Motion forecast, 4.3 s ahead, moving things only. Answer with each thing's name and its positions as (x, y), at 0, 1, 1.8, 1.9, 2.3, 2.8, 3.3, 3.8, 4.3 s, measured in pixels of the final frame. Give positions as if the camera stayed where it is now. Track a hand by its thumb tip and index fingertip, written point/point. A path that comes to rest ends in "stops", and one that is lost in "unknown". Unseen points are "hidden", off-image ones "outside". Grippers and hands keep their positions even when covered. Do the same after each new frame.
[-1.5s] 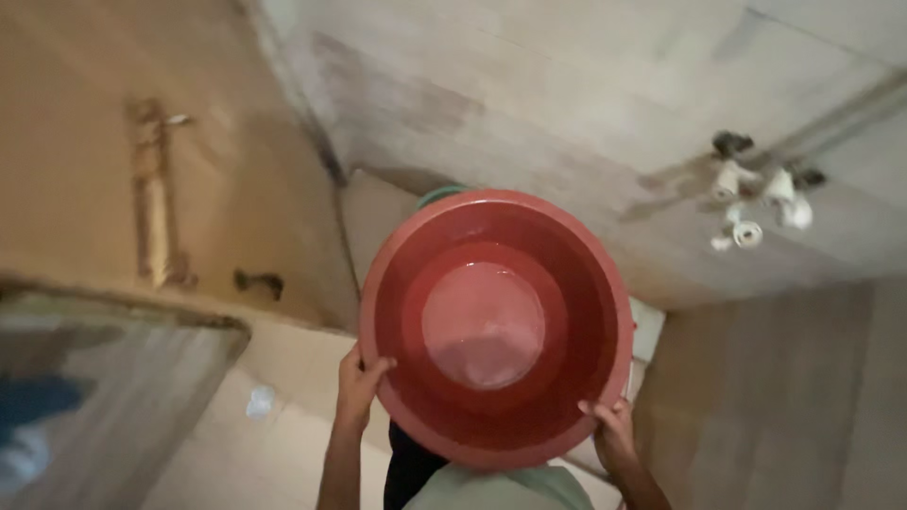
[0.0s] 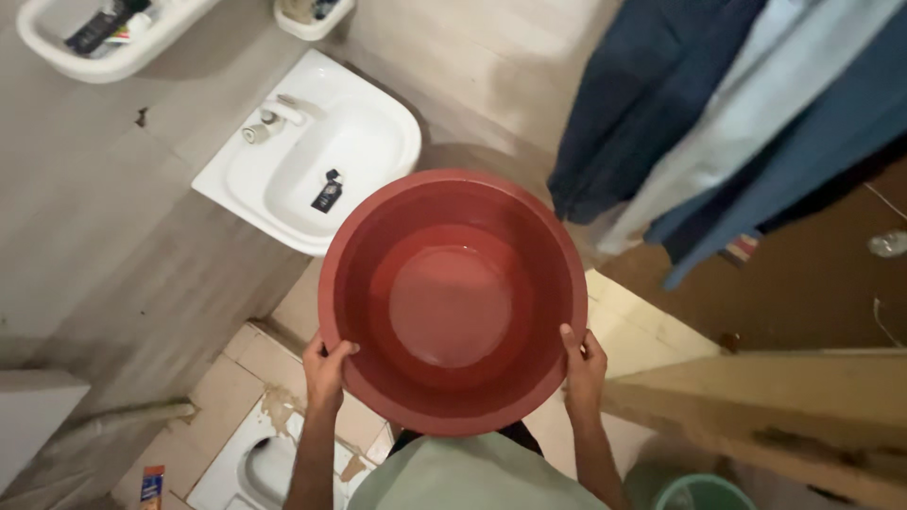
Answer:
red plastic basin: (452, 302) (426, 238) (372, 223) (364, 215) (342, 187) (332, 173) (319, 140) stops
left hand: (352, 346)/(349, 329) (366, 324)/(354, 316) (320, 300)/(311, 296) (310, 292)/(302, 293) (279, 254)/(279, 261) (275, 234)/(270, 241) (273, 188)/(236, 192) (348, 126)/(335, 128) (337, 144)/(328, 148)
right hand: (567, 329)/(561, 329) (526, 204)/(526, 211) (458, 156)/(466, 176) (452, 145)/(460, 163) (426, 120)/(430, 137) (408, 121)/(419, 137) (338, 67)/(334, 65) (269, 106)/(286, 108) (277, 115)/(284, 115)

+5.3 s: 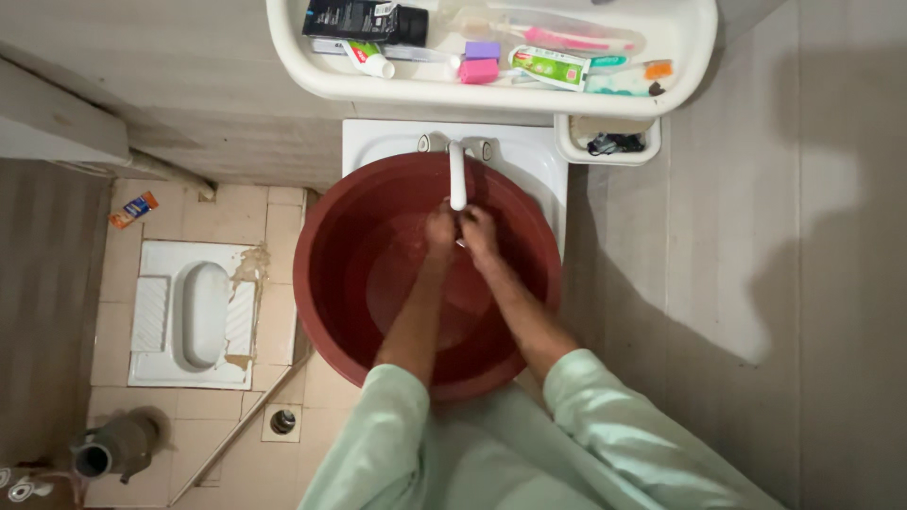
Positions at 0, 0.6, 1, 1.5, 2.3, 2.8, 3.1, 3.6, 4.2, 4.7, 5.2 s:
left hand: (446, 193)/(455, 198) (452, 184)/(451, 190) (455, 221)/(453, 220) (437, 247)/(442, 238) (436, 208)/(451, 207) (409, 209)/(434, 189) (388, 217)/(418, 196) (279, 194)/(303, 181) (376, 241)/(381, 231) (423, 243)/(423, 228) (445, 221)/(449, 214)
right hand: (463, 209)/(457, 210) (447, 174)/(434, 189) (457, 204)/(450, 211) (452, 193)/(458, 200) (480, 177)/(469, 187) (481, 186)/(453, 187) (464, 191)/(429, 191) (378, 196)/(372, 187) (445, 200)/(437, 201) (434, 238)/(423, 224) (459, 216)/(453, 210)

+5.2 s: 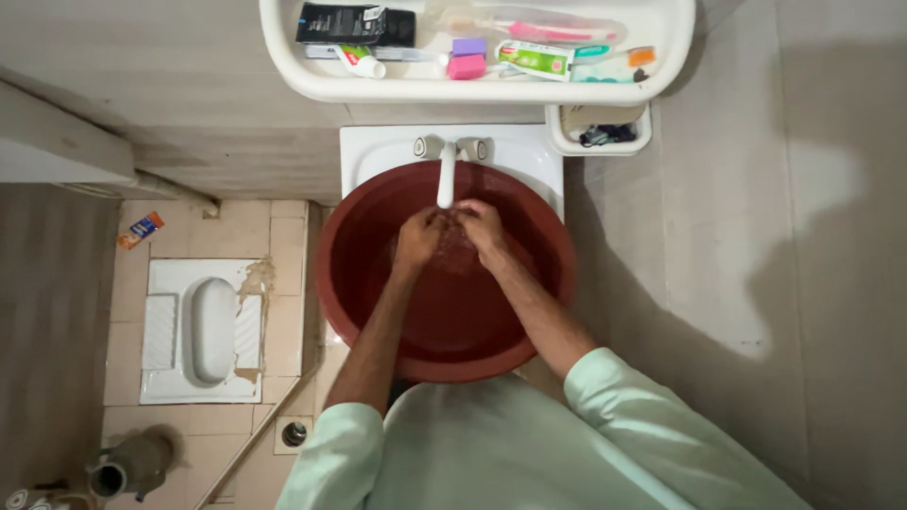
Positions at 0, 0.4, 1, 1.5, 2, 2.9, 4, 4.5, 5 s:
red plastic basin: (446, 271) (446, 271) (446, 271) (446, 271) (446, 271) (388, 270) (375, 265) (407, 272) (427, 274)
left hand: (443, 219)/(446, 213) (441, 214)/(453, 214) (427, 259)/(428, 251) (418, 279)/(419, 269) (367, 262)/(353, 246) (335, 276)/(292, 227) (377, 267)/(339, 216) (311, 296)/(289, 295) (334, 287)/(294, 255)
right hand: (456, 215)/(451, 209) (451, 212)/(449, 205) (474, 164)/(473, 139) (464, 153)/(483, 151) (464, 151)/(475, 139) (479, 284)/(475, 269) (448, 292)/(447, 277) (521, 288)/(544, 268) (538, 287)/(562, 265)

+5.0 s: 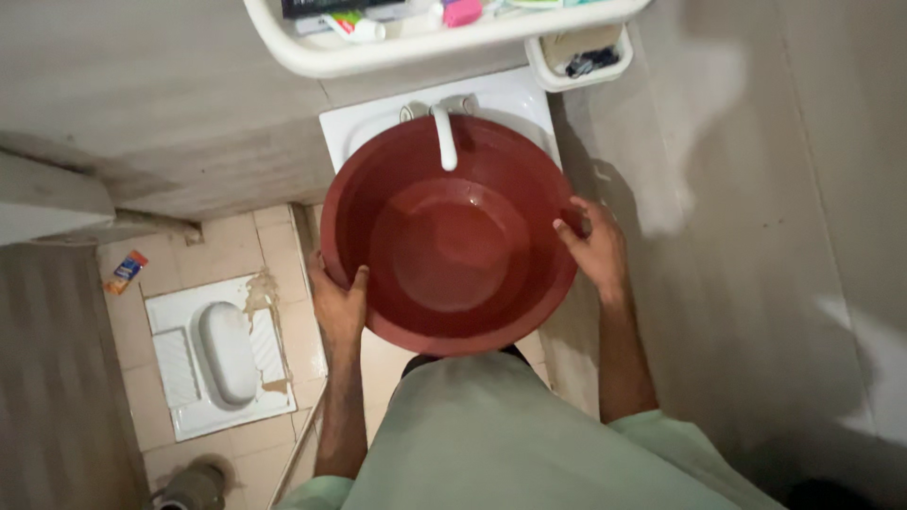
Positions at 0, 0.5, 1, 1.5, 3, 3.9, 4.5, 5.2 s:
dark checked scrubbing cloth: (591, 61) (591, 61) (608, 49) (546, 141) (433, 292) (616, 94) outside outside
left hand: (363, 269)/(315, 246) (386, 236)/(339, 209) (450, 219)/(427, 198) (495, 190)/(487, 159) (424, 295)/(419, 281) outside (549, 31)/(552, 20) (550, 35)/(553, 13)
right hand: (559, 222)/(576, 196) (586, 73)/(598, 59) (621, 51)/(628, 48) (571, 168)/(575, 134) (438, 310)/(423, 273) (618, 94)/(629, 69) outside outside

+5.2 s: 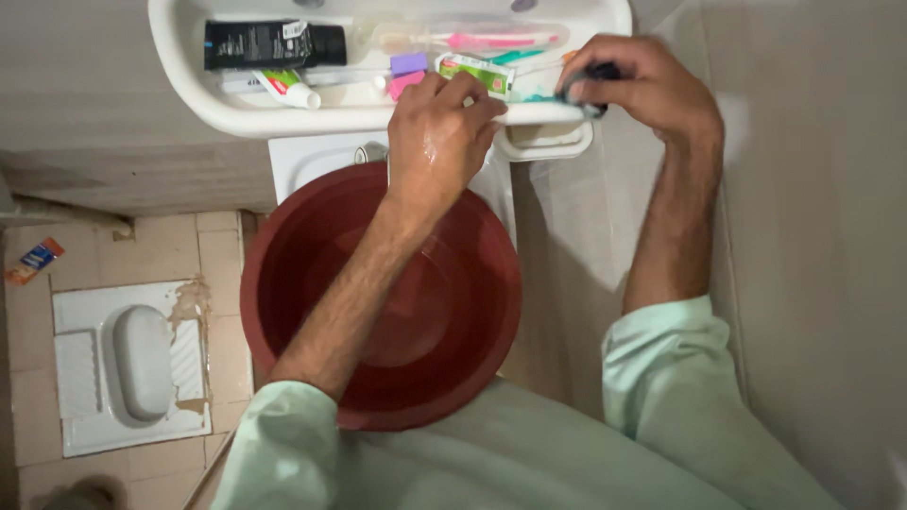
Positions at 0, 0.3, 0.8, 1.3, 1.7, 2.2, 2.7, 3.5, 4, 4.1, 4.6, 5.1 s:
dark checked scrubbing cloth: (591, 82) (561, 146) (349, 281) (259, 292) (253, 268) (267, 258) (262, 266) (267, 358) (265, 366) (276, 380) (279, 349) (270, 359)
left hand: (495, 127)/(499, 109) (479, 142)/(487, 119) (262, 339)/(202, 328) (296, 341)/(264, 309) (297, 348)/(265, 314) (300, 344)/(268, 311) (300, 358)/(269, 325) (301, 388)/(256, 364) (313, 383)/(271, 361) (318, 376)/(274, 362) (326, 380)/(280, 360) (320, 379)/(279, 357)
right hand: (578, 90)/(568, 80) (589, 130)/(576, 105) (348, 281)/(341, 254) (250, 301)/(242, 286) (236, 272)/(234, 256) (252, 258)/(254, 243) (246, 273)/(248, 256) (267, 360)/(245, 351) (276, 368)/(245, 357) (279, 385)/(252, 373) (273, 355)/(266, 348) (267, 363)/(265, 353)

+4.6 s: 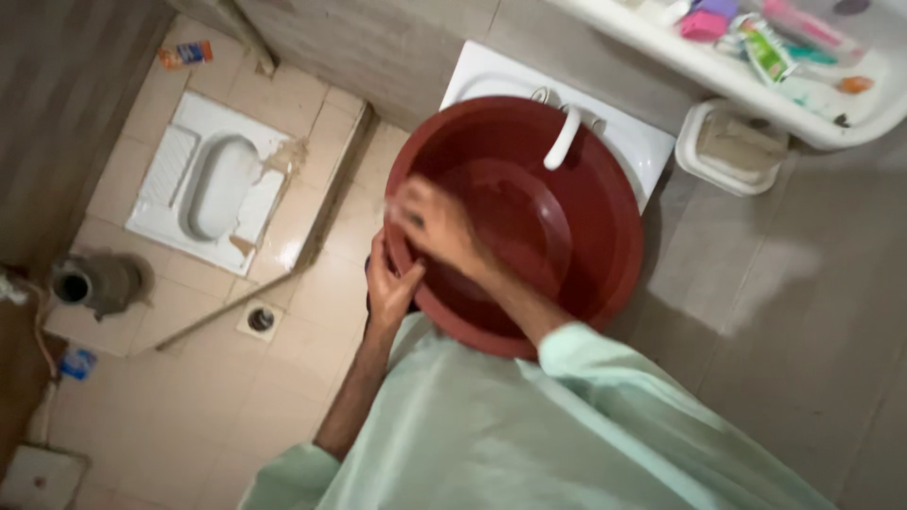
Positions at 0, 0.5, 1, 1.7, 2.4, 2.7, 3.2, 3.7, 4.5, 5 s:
dark checked scrubbing cloth: (404, 214) (396, 216) (696, 195) (854, 105) (860, 119) (850, 111) (854, 115) (857, 117) (856, 111) (875, 107)
left hand: (423, 264)/(397, 225) (419, 261)/(396, 222) (430, 223)/(389, 166) (741, 117)/(785, 76) (734, 130)/(781, 83) (705, 154)/(728, 123) (699, 166)/(720, 139) (852, 86)/(894, 58) (845, 77)/(845, 76) (850, 75)/(852, 70)
right hand: (397, 216)/(394, 207) (393, 218)/(394, 210) (705, 181)/(694, 163) (824, 98)/(826, 86) (823, 123)/(838, 94) (843, 95)/(857, 81) (844, 102)/(846, 80) (851, 93)/(868, 80) (847, 95)/(867, 81) (900, 81)/outside

